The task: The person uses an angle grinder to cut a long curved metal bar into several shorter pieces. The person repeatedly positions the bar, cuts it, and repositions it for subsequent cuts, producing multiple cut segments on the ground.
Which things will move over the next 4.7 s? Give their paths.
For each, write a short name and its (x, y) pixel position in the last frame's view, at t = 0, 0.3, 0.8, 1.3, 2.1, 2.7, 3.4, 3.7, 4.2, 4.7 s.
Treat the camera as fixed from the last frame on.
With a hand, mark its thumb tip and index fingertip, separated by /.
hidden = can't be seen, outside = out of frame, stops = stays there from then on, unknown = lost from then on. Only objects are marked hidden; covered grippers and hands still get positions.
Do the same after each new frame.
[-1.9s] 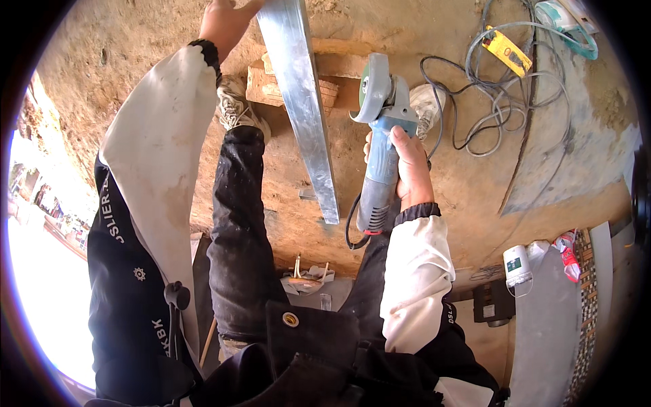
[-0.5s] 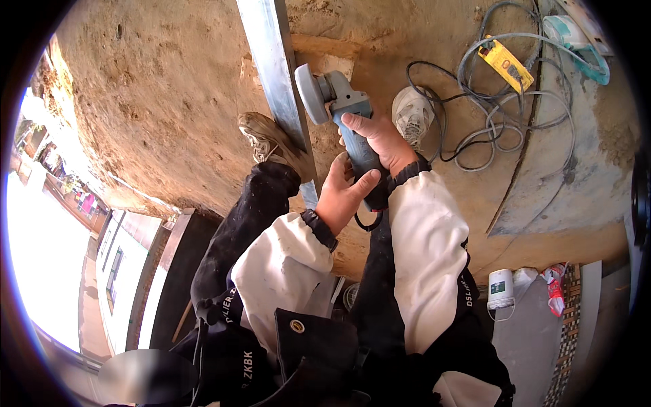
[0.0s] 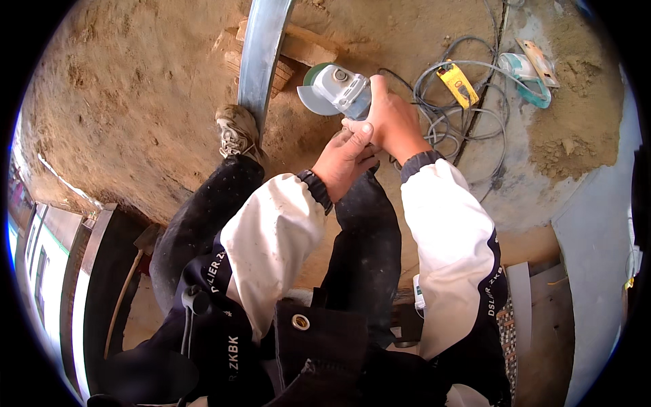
blue-grey angle grinder: (351, 102) (348, 121) (425, 103) (352, 127) (297, 227) (299, 213) (285, 186) (287, 170) (286, 166) (280, 164)
left hand: (361, 122)/(374, 126) (384, 171)/(380, 157) (302, 195)/(297, 189) (277, 204)/(258, 198) (329, 241)/(315, 222) (342, 253)/(333, 226) (287, 188)/(300, 188) (292, 169)/(303, 174) (293, 168)/(303, 170) (286, 166)/(292, 169)
right hand: (345, 122)/(373, 93) (344, 145)/(376, 111) (405, 125)/(440, 85) (354, 145)/(354, 100) (299, 244)/(304, 209) (293, 230)/(310, 203) (274, 198)/(294, 181) (280, 179)/(295, 168) (276, 176)/(292, 161) (274, 173)/(289, 157)

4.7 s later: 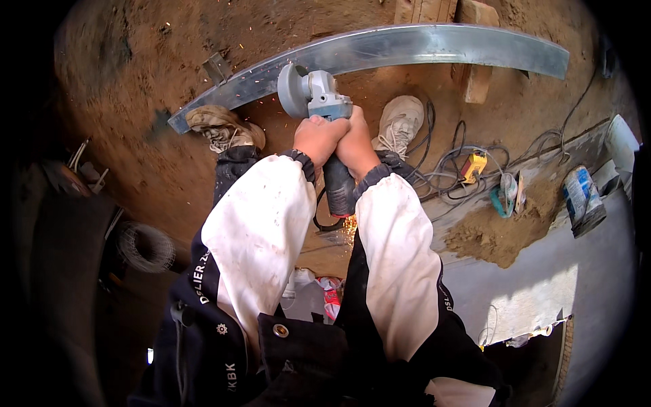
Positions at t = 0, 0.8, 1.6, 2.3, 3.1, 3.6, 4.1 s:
blue-grey angle grinder: (330, 112) (330, 108) (332, 104) (329, 88) (330, 88) (318, 80) (309, 138)
left hand: (343, 124)/(338, 130) (345, 119)/(342, 126) (346, 114)/(342, 120) (344, 100)/(340, 106) (342, 96)/(342, 106) (334, 88)/(332, 95) (332, 187)/(338, 173)
right hand: (317, 117)/(336, 111) (317, 114)/(338, 110) (321, 108)/(337, 105) (316, 93)/(330, 91) (312, 93)/(332, 92) (303, 82)/(322, 82) (301, 160)/(308, 117)

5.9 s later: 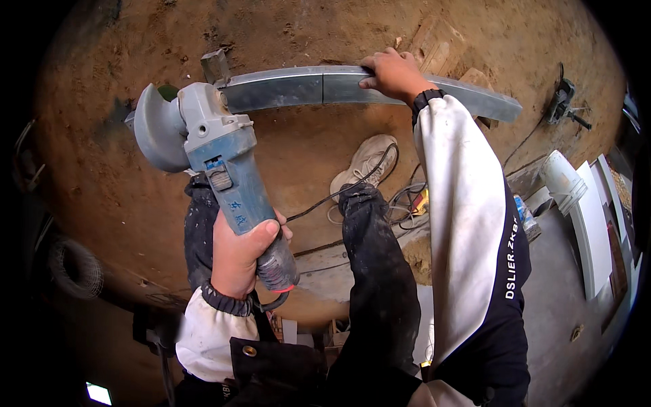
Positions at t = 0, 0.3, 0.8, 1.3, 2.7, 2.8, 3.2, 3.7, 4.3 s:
blue-grey angle grinder: (226, 168) (243, 164) (418, 215) (426, 216) (471, 208) (480, 205) (503, 232) (502, 235) (470, 195)
long curved metal bar: (331, 84) (328, 81) (350, 80) (368, 69) (412, 44) (425, 42) (432, 59) stops
left hand: (274, 222)/(270, 210) (295, 215)/(279, 199) (255, 115)/(257, 67) (249, 98)/(276, 47) (364, 77)/(359, 27) (366, 70)/(369, 25) (468, 291)/(467, 243) (470, 295)/(458, 252) (470, 286)/(434, 242)
right hand: (364, 80)/(367, 63) (375, 110)/(386, 96) (427, 216)/(408, 186) (440, 220)/(419, 193) (484, 215)/(462, 191) (494, 210)/(472, 186) (515, 238)/(510, 214) (527, 261)/(508, 216) (498, 197)/(475, 164)

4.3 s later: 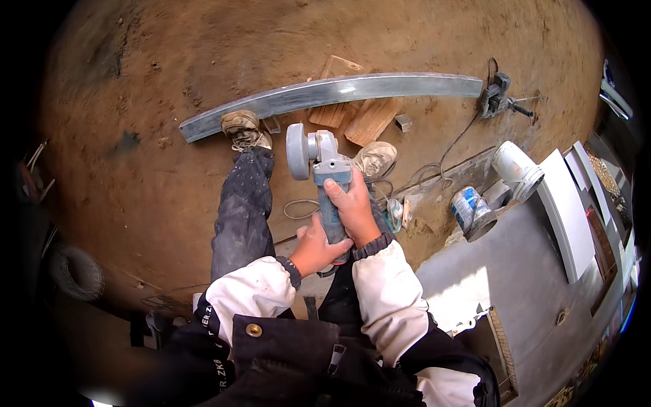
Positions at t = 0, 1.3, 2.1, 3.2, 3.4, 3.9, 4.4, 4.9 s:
blue-grey angle grinder: (332, 183) (342, 129) (341, 123) (339, 115) (339, 111) (340, 118) (340, 107) (341, 121)
left hand: (350, 244)/(324, 216) (356, 127)/(340, 145) (357, 121)/(342, 138) (355, 114)/(340, 130) (355, 111)/(341, 125) (353, 117)/(339, 131) (355, 106)/(342, 121) (357, 119)/(343, 133)
right hand: (325, 181)/(333, 164) (339, 129)/(345, 133) (337, 125)/(343, 127) (336, 115)/(344, 118) (335, 112)/(344, 115) (336, 118)/(343, 123) (338, 106)/(344, 112) (337, 121)/(341, 128)

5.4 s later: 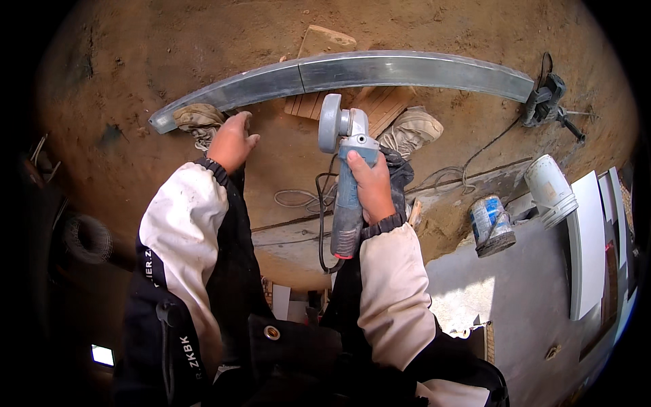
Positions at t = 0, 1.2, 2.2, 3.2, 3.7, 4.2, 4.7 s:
blue-grey angle grinder: (353, 163) (327, 171) (321, 154) (323, 141) (327, 152) (399, 160) (374, 154)
long curved metal bar: (336, 71) (318, 87) (329, 86) (332, 85) (329, 84) (329, 55) (329, 50)
left hand: (259, 138)/(254, 117) (229, 95)/(233, 84) (220, 97)/(221, 83) (221, 101)/(221, 83) (221, 96)/(221, 84) (220, 72)/(222, 33) (190, 68)/(202, 40)
right hand: (347, 152)/(352, 149) (318, 159)/(326, 153) (317, 138)/(327, 135) (315, 132)/(327, 127) (324, 143)/(330, 135) (425, 144)/(393, 140) (389, 140)/(369, 137)

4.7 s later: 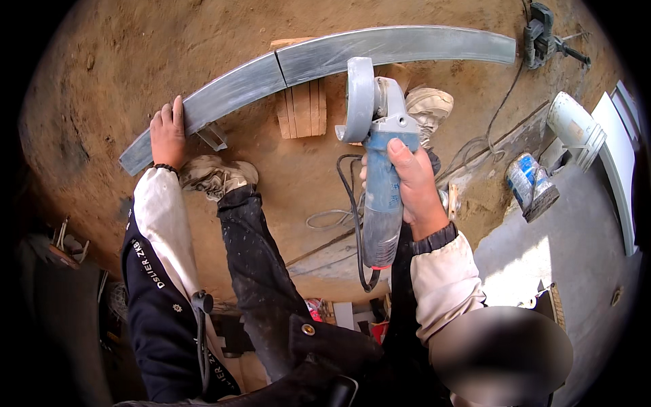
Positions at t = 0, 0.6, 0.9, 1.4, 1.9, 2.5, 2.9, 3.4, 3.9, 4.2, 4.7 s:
blue-grey angle grinder: (384, 158) (365, 156) (357, 152) (388, 136) (428, 132) (390, 146) (367, 129) (368, 111) (356, 105) (347, 100) (345, 99)
long curved metal bar: (307, 61) (273, 37) (270, 24) (273, 22) (317, 53) (302, 46) (309, 59) (305, 54) (307, 53) (309, 49) (310, 48)
left hand: (175, 125)/(176, 95) (195, 134)/(189, 119) (187, 124)/(184, 107) (182, 150)/(177, 125) (244, 182)/(232, 155) (222, 181)/(211, 152) (235, 178)/(221, 155) (216, 162)/(209, 142) (219, 163)/(208, 144) (217, 163)/(208, 144) (223, 163)/(209, 144)
right hand: (396, 137)/(374, 140) (359, 144)/(358, 135) (352, 142)/(354, 132) (398, 122)/(381, 119) (467, 113)/(419, 109) (411, 130)/(379, 123) (351, 133)/(363, 97) (353, 112)/(361, 89) (338, 105)/(349, 84) (327, 102)/(340, 78) (323, 101)/(342, 77)

